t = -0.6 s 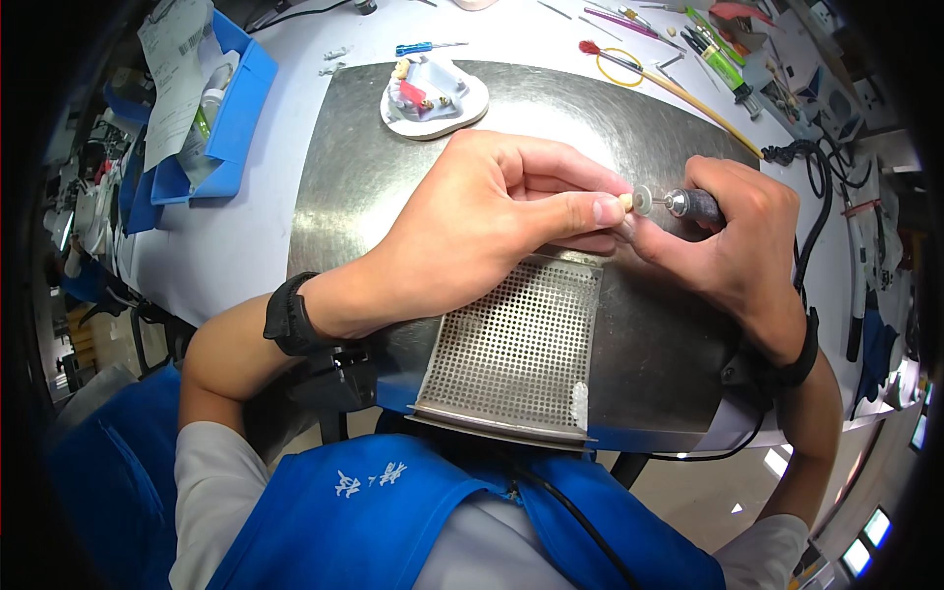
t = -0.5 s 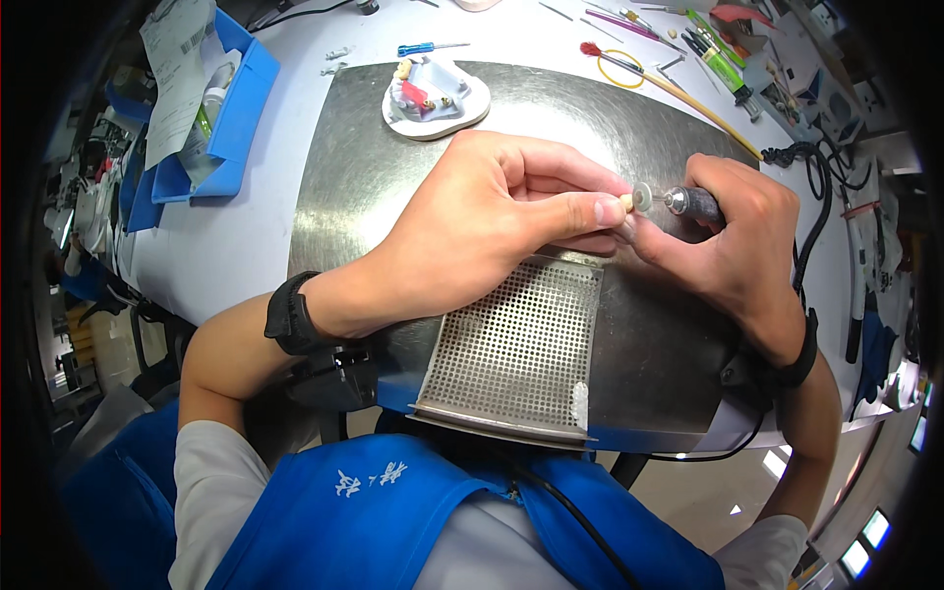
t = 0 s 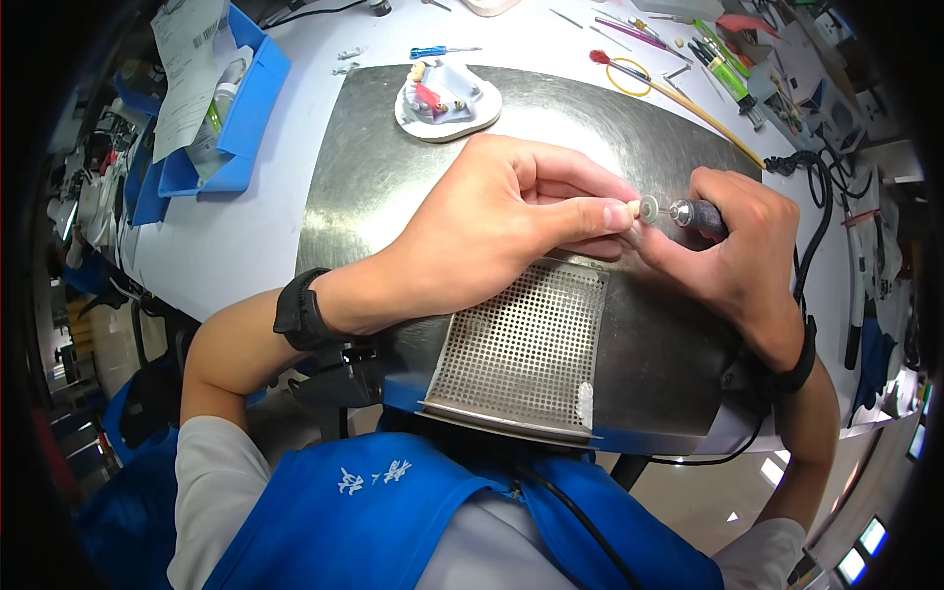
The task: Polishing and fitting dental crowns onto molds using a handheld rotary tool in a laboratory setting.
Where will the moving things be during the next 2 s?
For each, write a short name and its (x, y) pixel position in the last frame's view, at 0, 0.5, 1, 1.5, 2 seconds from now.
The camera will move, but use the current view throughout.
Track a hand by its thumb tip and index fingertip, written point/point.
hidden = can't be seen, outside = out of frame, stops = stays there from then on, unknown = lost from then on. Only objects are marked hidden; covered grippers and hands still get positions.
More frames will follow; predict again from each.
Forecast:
small ivory dental crown: (633, 208) (633, 209) (632, 209) (648, 203) (486, 39)
handheld rotary tool: (704, 217) (702, 214) (701, 218) (706, 212) (697, 157)
left hand: (621, 209)/(634, 201) (620, 211)/(635, 203) (623, 211)/(636, 201) (638, 208)/(649, 207) (472, 46)/(505, 33)
right hand: (652, 222)/(711, 222) (652, 226)/(711, 222) (649, 224)/(711, 222) (653, 210)/(723, 217) (688, 172)/(698, 146)

